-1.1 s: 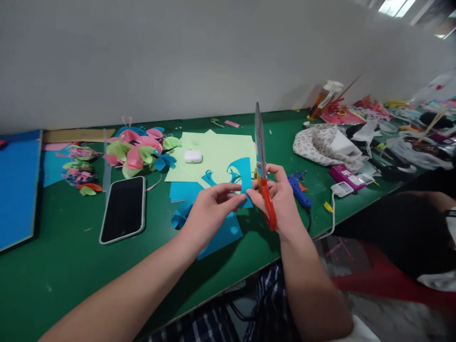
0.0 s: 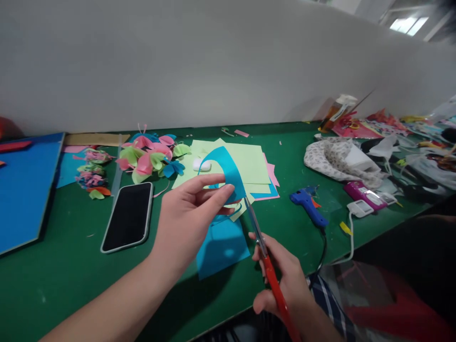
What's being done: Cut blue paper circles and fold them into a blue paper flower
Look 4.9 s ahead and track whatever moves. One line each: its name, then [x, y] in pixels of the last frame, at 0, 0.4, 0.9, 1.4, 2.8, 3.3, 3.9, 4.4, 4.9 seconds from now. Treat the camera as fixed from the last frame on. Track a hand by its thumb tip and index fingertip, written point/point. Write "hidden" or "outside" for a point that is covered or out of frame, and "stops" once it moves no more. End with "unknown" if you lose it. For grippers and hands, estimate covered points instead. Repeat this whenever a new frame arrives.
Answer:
blue paper piece with cutouts: [230, 174] [235, 177] [236, 177] [235, 177] [232, 175] [232, 176] [237, 180] stops
right hand: [256, 315]/[250, 234] [249, 308]/[251, 236] [254, 305]/[250, 237] [254, 308]/[250, 239] [263, 277]/[244, 240] [274, 307]/[244, 242] [273, 311]/[245, 241] [269, 314]/[245, 242] [265, 313]/[246, 244]

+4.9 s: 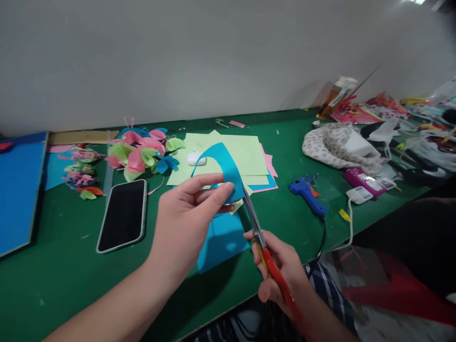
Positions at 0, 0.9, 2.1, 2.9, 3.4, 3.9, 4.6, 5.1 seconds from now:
left hand: [232, 187]/[226, 179] [233, 186]/[226, 180] [239, 190]/[230, 182] [223, 175]/[225, 182] [229, 179]/[222, 184] [231, 188]/[228, 195] stops
right hand: [264, 307]/[244, 237] [256, 259]/[240, 235] [265, 304]/[245, 237] [266, 302]/[244, 239] unknown

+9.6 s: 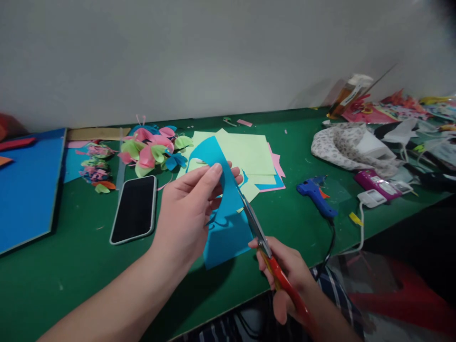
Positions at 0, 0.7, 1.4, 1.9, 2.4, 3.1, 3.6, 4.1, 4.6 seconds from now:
scissors with red and yellow handles: [265, 247] hidden hidden [266, 247] [308, 213] [314, 211] [269, 240] [259, 247] [259, 247]
blue paper piece with cutouts: [227, 177] [226, 176] [226, 177] [223, 175] [247, 184] [244, 189] [226, 176] [219, 172] [219, 173]
left hand: [225, 167]/[230, 170] [221, 165]/[226, 166] [224, 167]/[227, 166] [219, 164]/[224, 162] [246, 190]/[245, 210] [243, 186]/[247, 192] [224, 170]/[233, 172] [217, 168]/[227, 170] [218, 168]/[229, 167]

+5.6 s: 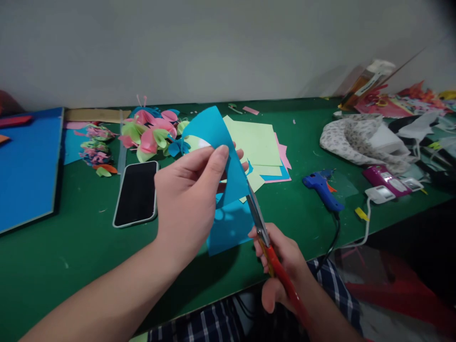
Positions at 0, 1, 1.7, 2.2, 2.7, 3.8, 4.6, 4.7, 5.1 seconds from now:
blue paper piece with cutouts: [232, 158] [232, 158] [232, 159] [234, 159] [241, 168] [246, 171] [250, 174] stops
left hand: [229, 147]/[238, 155] [229, 148]/[238, 155] [229, 149]/[238, 153] [232, 151]/[237, 150] [239, 159]/[245, 169] [246, 166]/[251, 168] [250, 169]/[256, 177] [251, 169]/[258, 176] [250, 168]/[256, 172]
right hand: [276, 308]/[249, 239] [272, 307]/[251, 239] [267, 299]/[252, 242] unknown

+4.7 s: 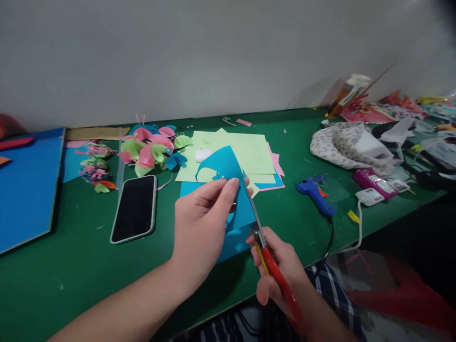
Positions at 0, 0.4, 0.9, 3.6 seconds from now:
blue paper piece with cutouts: [240, 185] [241, 186] [243, 187] [263, 204]
left hand: [240, 181]/[247, 187] [239, 181]/[246, 183] [240, 184]/[246, 185] [271, 221]/[257, 211]

